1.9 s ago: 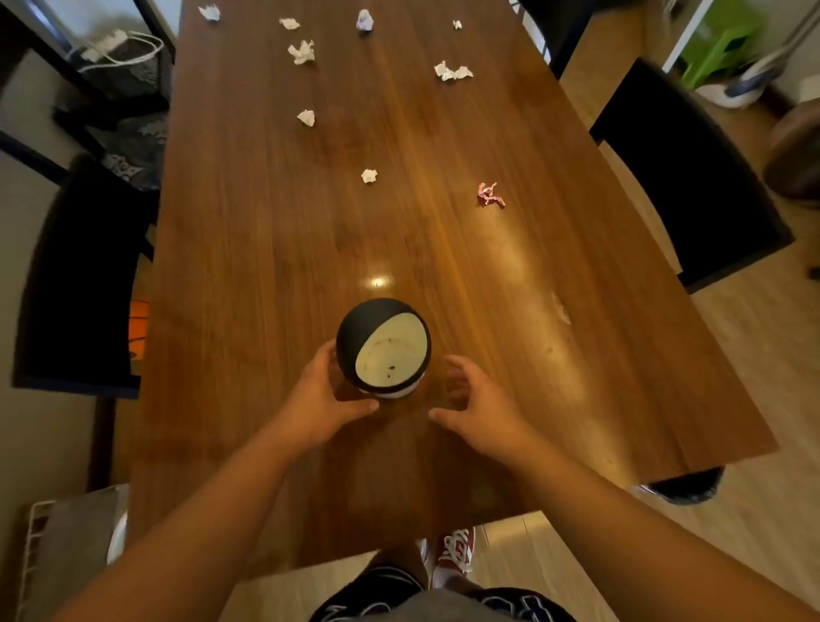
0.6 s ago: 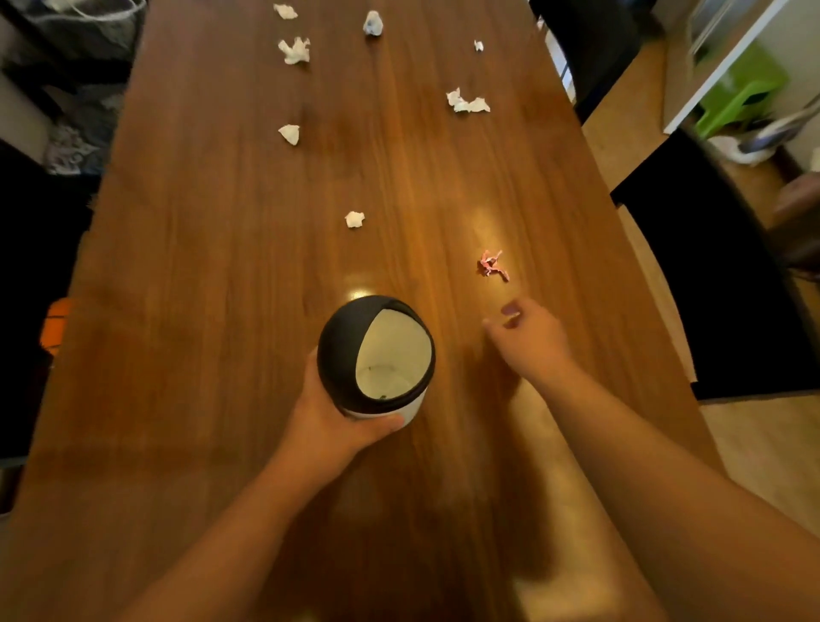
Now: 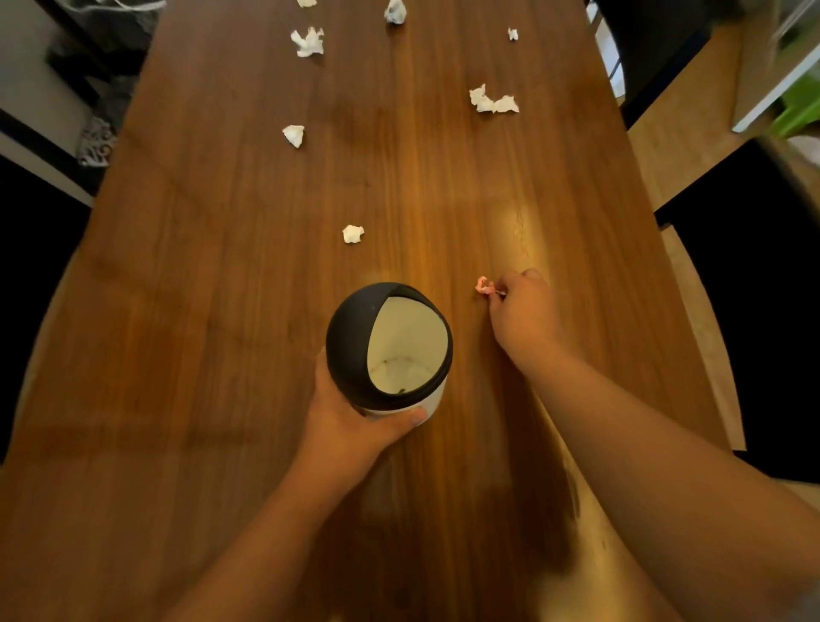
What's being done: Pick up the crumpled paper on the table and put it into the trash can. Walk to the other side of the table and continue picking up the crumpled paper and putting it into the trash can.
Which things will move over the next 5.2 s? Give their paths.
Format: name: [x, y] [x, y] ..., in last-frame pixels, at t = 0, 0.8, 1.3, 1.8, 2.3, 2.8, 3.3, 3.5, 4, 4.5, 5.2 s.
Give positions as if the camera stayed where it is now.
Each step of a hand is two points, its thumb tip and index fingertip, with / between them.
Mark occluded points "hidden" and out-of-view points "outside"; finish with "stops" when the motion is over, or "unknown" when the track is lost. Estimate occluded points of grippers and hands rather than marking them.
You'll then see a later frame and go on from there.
small white trash can with black domed lid: [389, 351] [244, 511] [245, 423] [280, 302] [254, 375] outside outside outside outside outside outside
crumpled pink and white paper: [487, 286] outside [231, 444] [276, 317] [246, 390] outside outside outside hidden outside outside
small white paper ball: [352, 233] [352, 233] [352, 233] [352, 233] [348, 313] hidden hidden hidden hidden hidden hidden
left hand: [427, 419]/[353, 324] [257, 615]/[190, 480] [261, 506]/[204, 390] [304, 349]/[243, 280] [275, 436]/[220, 351] outside/[105, 601] outside outside unknown
right hand: [494, 288]/[496, 290] outside [323, 393]/[336, 363] [351, 246]/[365, 218] [356, 315]/[355, 319] unknown

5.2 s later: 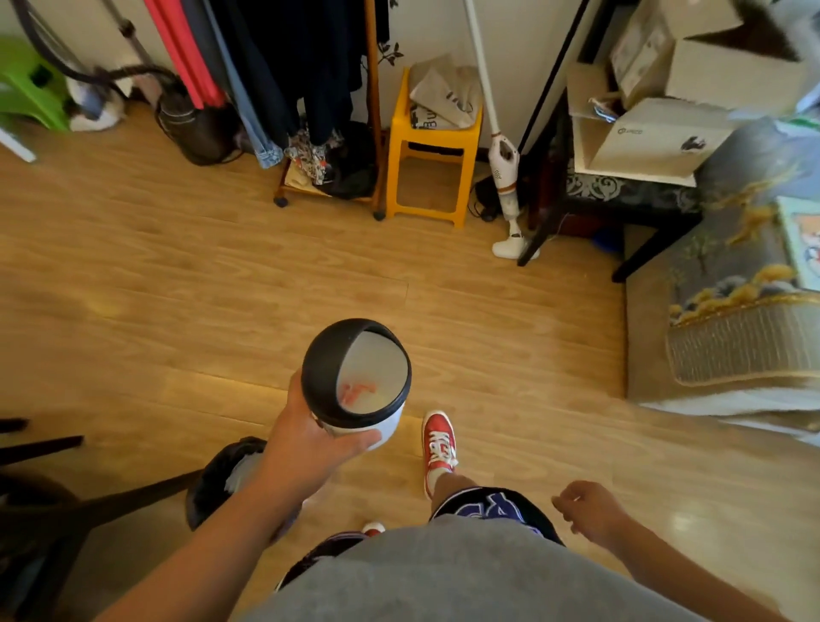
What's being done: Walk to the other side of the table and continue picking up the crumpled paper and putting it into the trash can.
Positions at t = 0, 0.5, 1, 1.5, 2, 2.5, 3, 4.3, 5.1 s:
small white trash can with black domed lid: [357, 381] [195, 347] [47, 280] outside outside outside outside outside outside
crumpled pink and white paper: [356, 391] [203, 353] [57, 287] outside outside outside outside outside outside
left hand: [380, 442]/[330, 360] [252, 360]/[174, 338] [103, 288]/[14, 283] [18, 163]/outside outside outside outside outside outside
right hand: [557, 508]/[569, 521] [391, 299]/[402, 301] [271, 218]/[287, 220] [243, 159]/[241, 150] [23, 163]/[34, 161] outside outside outside outside

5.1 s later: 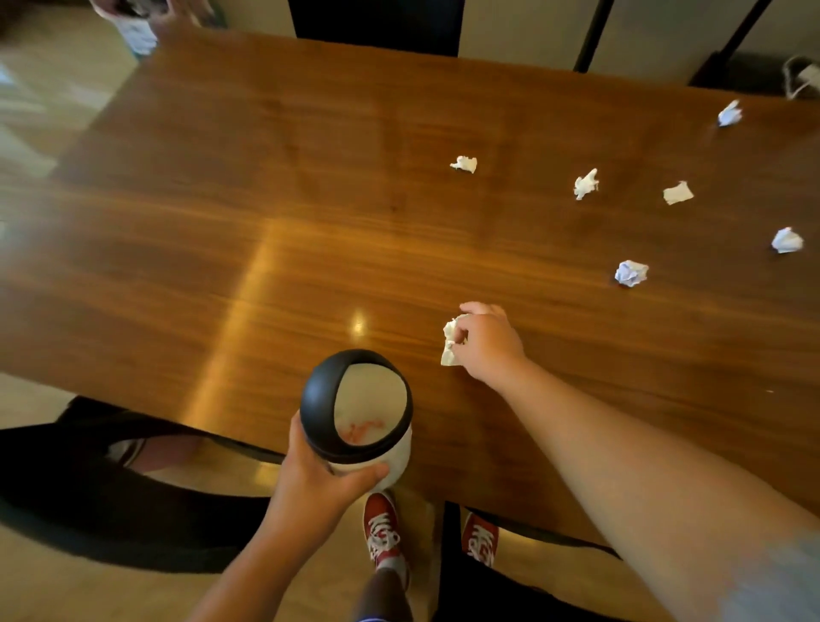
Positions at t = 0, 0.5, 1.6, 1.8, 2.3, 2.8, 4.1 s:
small white trash can with black domed lid: [357, 414] [340, 407] [418, 349] [391, 285] [350, 182] [349, 190] [518, 537]
crumpled pink and white paper: [364, 430] [341, 422] [432, 360] [403, 299] [358, 191] [356, 200] [532, 556]
triangular crumpled white paper: [465, 164] [465, 164] [465, 164] [465, 164] [465, 164] [451, 181] [636, 578]
left hand: [387, 476]/[331, 395] [368, 465]/[318, 385] [449, 404]/[386, 323] [413, 333]/[365, 268] [368, 218]/[329, 172] [364, 224]/[332, 183] outside/[481, 478]
right hand: [457, 344]/[457, 349] [453, 348]/[440, 336] [516, 334]/[511, 330] [479, 275]/[480, 277] [452, 179]/[476, 163] [450, 178]/[448, 186] [612, 598]/[624, 536]

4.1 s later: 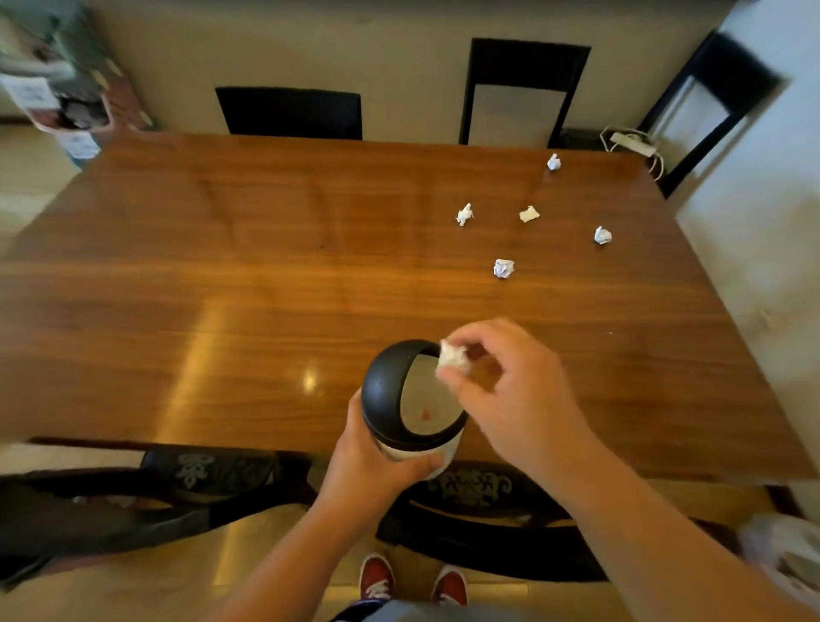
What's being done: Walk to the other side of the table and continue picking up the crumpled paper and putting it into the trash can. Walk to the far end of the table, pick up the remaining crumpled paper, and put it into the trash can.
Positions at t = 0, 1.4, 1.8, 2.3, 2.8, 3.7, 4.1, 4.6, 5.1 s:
small white trash can with black domed lid: [415, 404] [474, 277] [457, 309] [393, 417] [491, 551] outside outside outside outside
large bluish-white paper ball: [504, 268] [501, 270] [512, 308] [599, 339] hidden hidden hidden hidden hidden
left hand: [448, 460]/[389, 378] [496, 309]/[452, 268] [486, 340]/[431, 301] [420, 488]/[366, 390] outside/[457, 495] outside outside outside outside
right hand: [440, 368]/[441, 336] [494, 276]/[499, 256] [499, 314]/[504, 302] [568, 351]/[610, 305] outside/[612, 575] outside outside outside outside

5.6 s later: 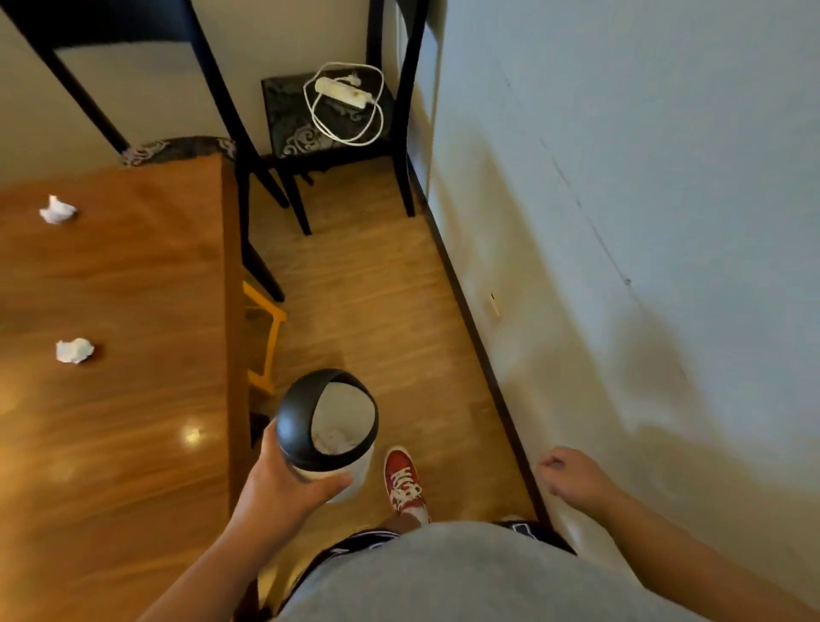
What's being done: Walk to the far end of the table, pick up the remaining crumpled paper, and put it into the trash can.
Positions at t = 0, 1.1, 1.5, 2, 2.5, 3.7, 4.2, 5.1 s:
small white trash can with black domed lid: [328, 430] [182, 266] [85, 367] outside [44, 353] outside outside outside
round white paper ball: [74, 350] [74, 350] [74, 350] [72, 352] [52, 290] hidden hidden hidden
flat cream paper scrap: outside outside outside outside outside outside [1, 327] hidden
left hand: [352, 481]/[301, 411] [237, 274]/[145, 275] [142, 345]/[45, 392] [65, 340]/outside [99, 309]/[24, 383] outside outside outside
right hand: [534, 468]/[539, 477] [299, 212]/[300, 211] [148, 265]/[143, 265] [88, 344]/[26, 360] [43, 290]/[20, 299] outside outside outside

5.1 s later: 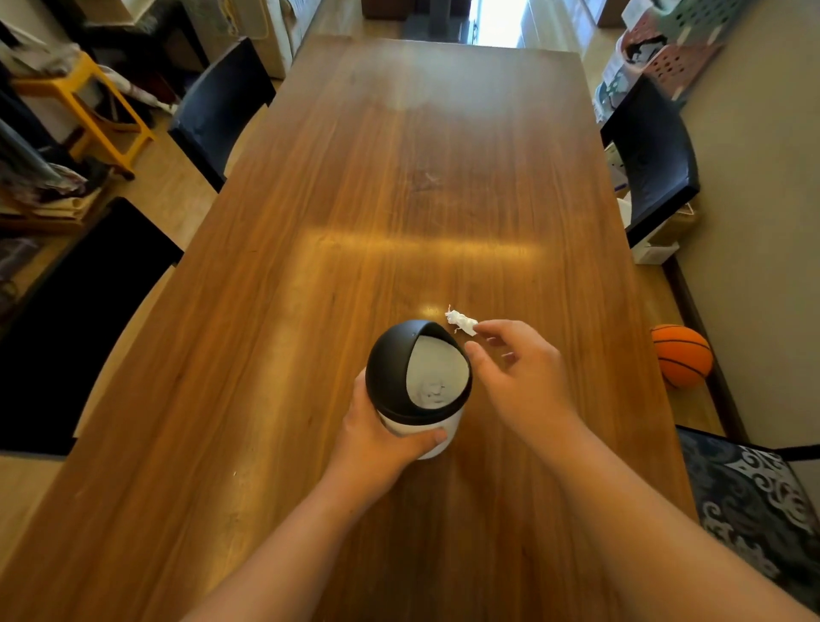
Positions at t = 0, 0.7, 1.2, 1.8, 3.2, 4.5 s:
small white trash can with black domed lid: [419, 382] [379, 349] [435, 465] [582, 612] outside outside
ragged crumpled white tissue: [461, 322] [454, 338] [565, 422] hidden hidden hidden
pointed bluish-white paper wad: [634, 515] [634, 515] [634, 515] [634, 515] outside hidden
left hand: [449, 433]/[390, 354] [403, 393]/[354, 328] [462, 535]/[406, 434] outside/[521, 551] outside/[269, 573] outside/[299, 585]
right hand: [468, 344]/[470, 326] [457, 335]/[457, 333] [557, 419]/[556, 426] outside/[737, 585] outside outside/[523, 621]

